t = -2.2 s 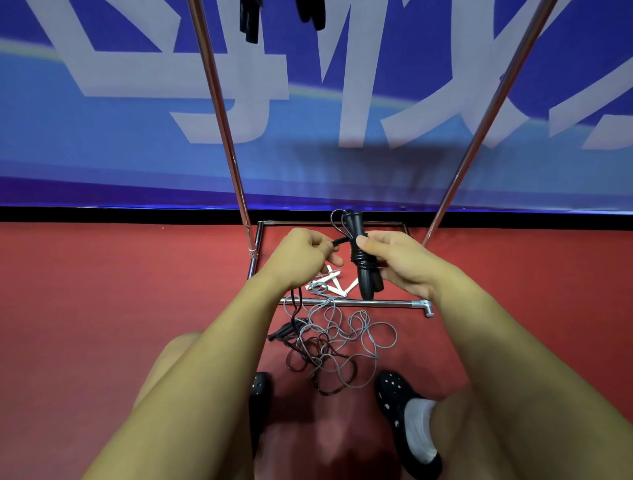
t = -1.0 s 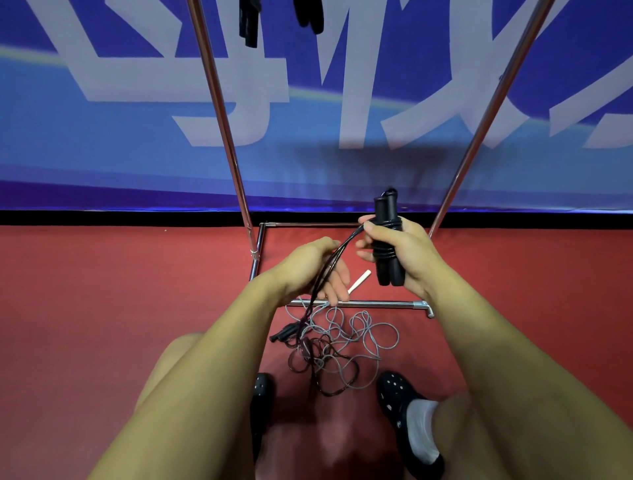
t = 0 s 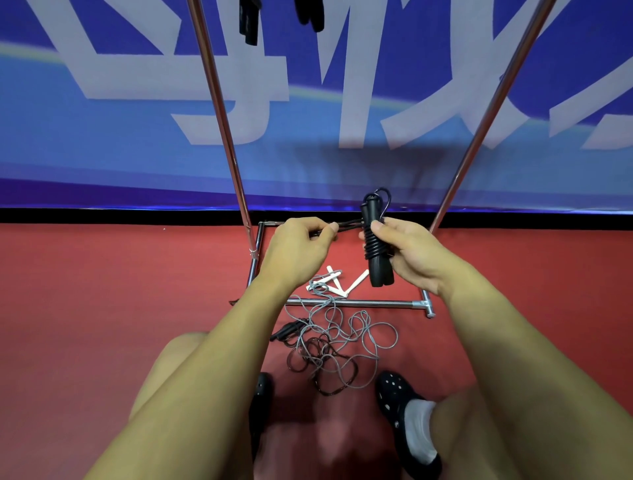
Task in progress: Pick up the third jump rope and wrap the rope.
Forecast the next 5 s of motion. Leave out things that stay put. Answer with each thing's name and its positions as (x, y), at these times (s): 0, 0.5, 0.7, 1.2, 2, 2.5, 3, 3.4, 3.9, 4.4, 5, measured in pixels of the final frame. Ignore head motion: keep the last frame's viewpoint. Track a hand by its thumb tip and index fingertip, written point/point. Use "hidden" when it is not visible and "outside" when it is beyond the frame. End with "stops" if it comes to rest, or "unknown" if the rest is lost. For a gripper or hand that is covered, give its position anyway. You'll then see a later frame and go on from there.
black jump rope: (377, 241) (375, 249) (375, 247) (372, 243) (367, 261) (369, 258) (393, 241) (405, 235) (400, 245) (380, 246) (377, 261)
left hand: (332, 222)/(335, 238) (343, 224)/(347, 242) (333, 226)/(345, 237) (331, 231)/(336, 233) (327, 247)/(348, 237) (325, 238)/(338, 246) (353, 239)/(356, 294) (354, 232)/(347, 260) (340, 221)/(342, 238) (338, 221)/(339, 243) (337, 232)/(349, 258)
right hand: (370, 227)/(362, 231) (350, 239)/(354, 231) (350, 240)/(347, 226) (373, 218)/(347, 228) (340, 258)/(349, 241) (343, 249)/(340, 241) (375, 223)/(363, 211) (393, 211)/(381, 197) (372, 232)/(370, 221) (374, 226)/(364, 236) (349, 251)/(346, 250)

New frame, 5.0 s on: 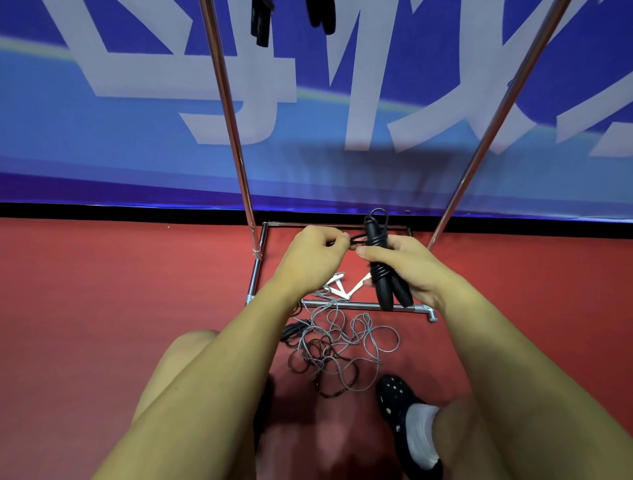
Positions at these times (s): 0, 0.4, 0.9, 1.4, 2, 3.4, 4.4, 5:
black jump rope: (383, 263) (397, 250) (376, 268) (374, 264) (365, 263) (387, 259) (381, 254) (378, 267)
left hand: (344, 234)/(356, 260) (344, 222)/(344, 244) (357, 231)/(334, 268) (347, 226)/(346, 246) (325, 245)/(336, 256) (342, 246)/(355, 267) (348, 239)/(351, 255) (349, 246)/(353, 266)
right hand: (355, 253)/(352, 252) (372, 240)/(382, 241) (346, 264)/(353, 252) (352, 254)/(349, 233) (357, 243)/(346, 246) (363, 242)/(359, 230) (380, 224)/(366, 230) (352, 244)/(353, 243)

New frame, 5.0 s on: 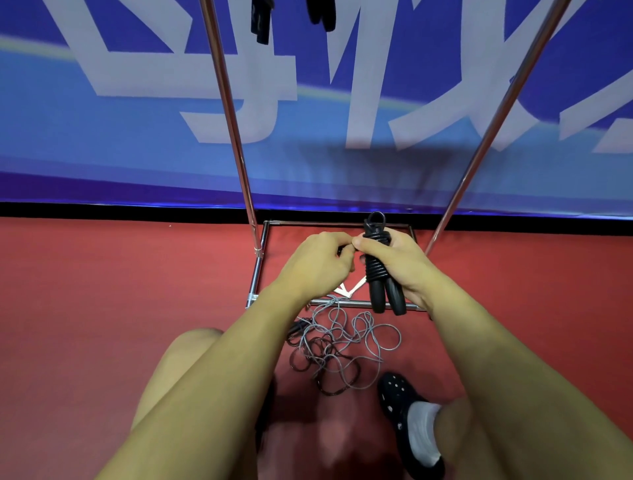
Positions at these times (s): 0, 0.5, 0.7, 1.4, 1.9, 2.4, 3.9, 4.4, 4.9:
black jump rope: (379, 265) (393, 260) (398, 259) (380, 259) (378, 260) (376, 262) (398, 250) (384, 256) (377, 251)
left hand: (350, 244)/(354, 264) (350, 254)/(359, 290) (356, 245)/(358, 271) (347, 238)/(351, 251) (344, 234)/(350, 251) (344, 234)/(352, 261) (347, 238)/(353, 249) (348, 236)/(360, 241) (348, 238)/(359, 246)
right hand: (353, 242)/(354, 241) (368, 230)/(369, 225) (373, 227)/(372, 228) (375, 234)/(365, 233) (367, 238)/(360, 229) (376, 229)/(352, 234) (383, 224)/(372, 226) (367, 228)/(366, 234) (372, 229)/(362, 229)

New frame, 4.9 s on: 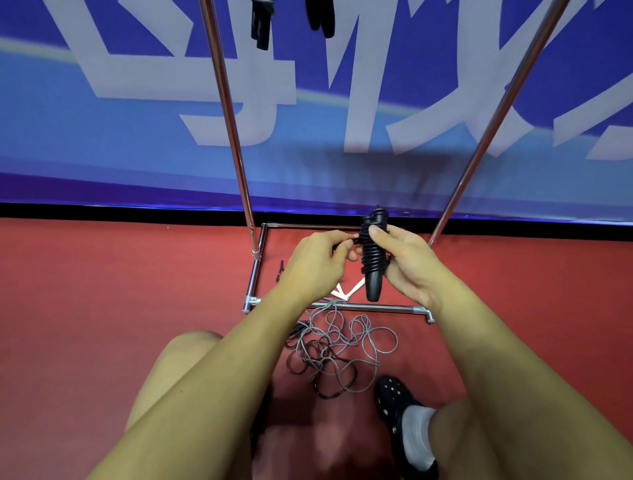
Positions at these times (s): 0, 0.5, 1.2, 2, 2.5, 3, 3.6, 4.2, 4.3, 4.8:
black jump rope: (374, 254) (377, 257) (394, 247) (381, 252) (377, 248) (380, 248) (376, 253) (401, 246) (406, 245) (398, 256)
left hand: (345, 241)/(357, 249) (349, 245)/(357, 254) (356, 242)/(361, 263) (360, 245)/(347, 271) (358, 241)/(353, 267) (342, 245)/(356, 263) (343, 250)/(356, 253) (345, 257)/(351, 285) (351, 249)/(350, 273) (341, 242)/(334, 258)
right hand: (369, 232)/(359, 232) (352, 243)/(360, 238) (391, 206)/(378, 226) (364, 225)/(359, 236) (382, 212)/(362, 234) (385, 219)/(362, 235) (359, 235)/(367, 233) (381, 224)/(381, 226) (384, 224)/(384, 227) (373, 237)/(381, 229)

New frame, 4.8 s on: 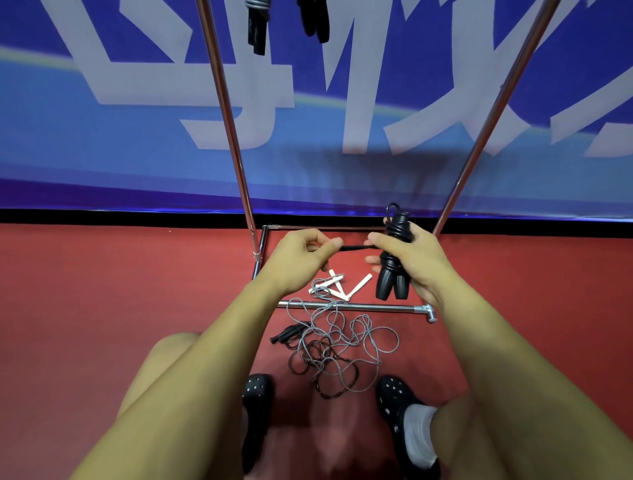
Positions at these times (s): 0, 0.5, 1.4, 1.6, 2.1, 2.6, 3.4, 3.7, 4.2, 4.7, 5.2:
black jump rope: (395, 254) (382, 255) (381, 258) (373, 258) (375, 255) (387, 251) (389, 258) (374, 251) (372, 252) (369, 266) (365, 254)
left hand: (339, 241)/(331, 257) (328, 236)/(330, 241) (353, 248)/(355, 245) (350, 247)/(352, 244) (344, 252)/(352, 259) (332, 235)/(332, 250) (354, 244)/(359, 243) (347, 232)/(350, 229) (354, 234)/(355, 237) (367, 257)/(365, 230) (348, 231)/(342, 214)
right hand: (370, 236)/(378, 228) (378, 229)/(371, 235) (361, 226)/(362, 237) (370, 238)/(362, 241) (350, 242)/(358, 240) (364, 236)/(372, 234) (364, 236)/(371, 240) (378, 225)/(365, 234) (372, 217)/(347, 232) (368, 233)/(348, 240) (370, 227)/(350, 226)

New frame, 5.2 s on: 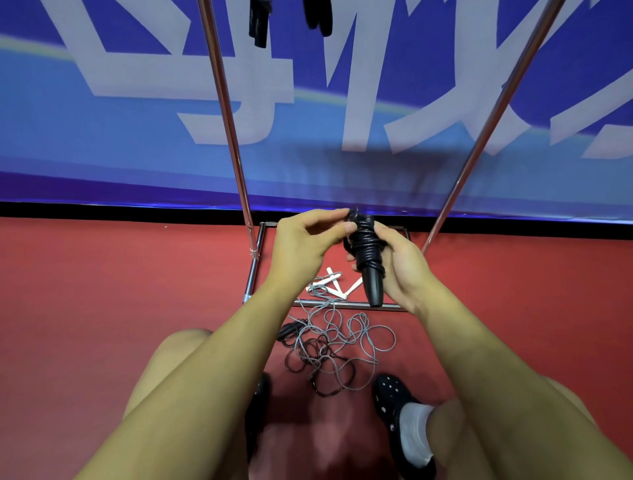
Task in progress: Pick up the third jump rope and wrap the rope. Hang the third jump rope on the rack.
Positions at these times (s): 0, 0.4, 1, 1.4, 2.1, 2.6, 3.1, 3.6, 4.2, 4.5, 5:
black jump rope: (366, 253) (365, 256) (363, 261) (364, 264) (356, 271) (358, 271) (360, 254) (388, 82) outside outside outside
left hand: (349, 229)/(343, 212) (339, 228)/(335, 215) (336, 226)/(335, 216) (339, 235)/(339, 230) (333, 205)/(329, 210) (342, 220)/(339, 222) (344, 209)/(342, 210) (389, 2)/(395, 24) outside outside outside
right hand: (371, 226)/(351, 224) (369, 231)/(347, 218) (362, 239)/(341, 222) (365, 241)/(343, 220) (364, 228)/(346, 227) (341, 249)/(342, 242) (359, 221)/(356, 225) (411, 1)/(409, 5) outside outside outside

